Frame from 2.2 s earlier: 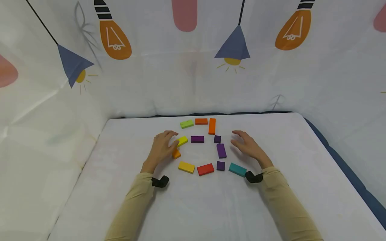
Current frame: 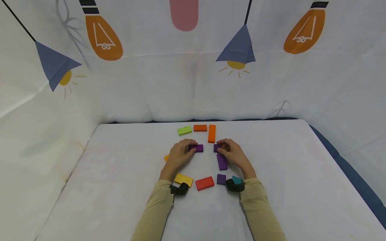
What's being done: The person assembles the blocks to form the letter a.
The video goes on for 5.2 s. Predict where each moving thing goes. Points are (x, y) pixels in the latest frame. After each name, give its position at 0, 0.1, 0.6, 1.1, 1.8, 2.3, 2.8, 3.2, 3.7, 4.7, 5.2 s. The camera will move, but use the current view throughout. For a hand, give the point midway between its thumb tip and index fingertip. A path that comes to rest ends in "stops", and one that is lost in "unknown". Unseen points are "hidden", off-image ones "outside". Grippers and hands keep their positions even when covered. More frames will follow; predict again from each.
small dark purple square block: (217, 148) (217, 148) (216, 148) (215, 148) (214, 149) (213, 148) (212, 149) (211, 150) (210, 152) stops
left hand: (197, 147) (197, 148) (197, 148) (197, 149) (198, 150) (198, 152) (198, 151) (199, 152) (200, 154) stops
right hand: (219, 147) (219, 148) (219, 148) (219, 147) (216, 148) (215, 149) (213, 149) (212, 150) (211, 152) stops

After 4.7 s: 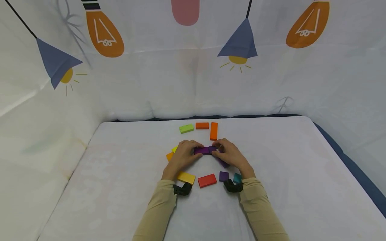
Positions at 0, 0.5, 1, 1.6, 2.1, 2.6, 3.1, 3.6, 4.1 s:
left hand: (204, 152) (204, 152) (203, 150) (191, 143) (185, 145) stops
right hand: (213, 150) (213, 150) (213, 149) (220, 140) (222, 135) (221, 130) (217, 126) (214, 125) (213, 127)

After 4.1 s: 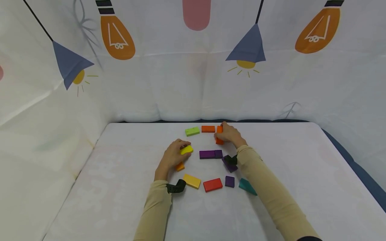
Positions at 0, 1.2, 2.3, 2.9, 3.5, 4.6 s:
bright yellow block: (186, 150) (188, 153) (192, 154) stops
left hand: (191, 150) (193, 155) (196, 156) stops
right hand: (220, 130) (218, 132) (217, 134) (217, 135) (216, 135) (220, 142)

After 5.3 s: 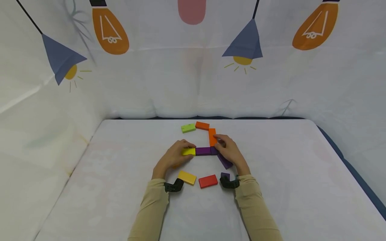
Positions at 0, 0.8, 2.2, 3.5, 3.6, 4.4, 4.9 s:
left hand: (194, 153) (197, 138) (206, 126) (204, 129) (204, 129) (204, 132) (204, 133)

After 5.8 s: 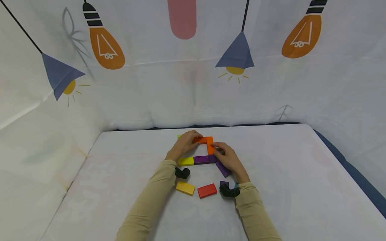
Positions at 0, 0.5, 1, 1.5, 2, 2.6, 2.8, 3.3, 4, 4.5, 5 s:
left hand: (202, 141) (202, 141) (196, 138) (188, 138) (186, 138) (185, 138) (185, 139) (186, 139) stops

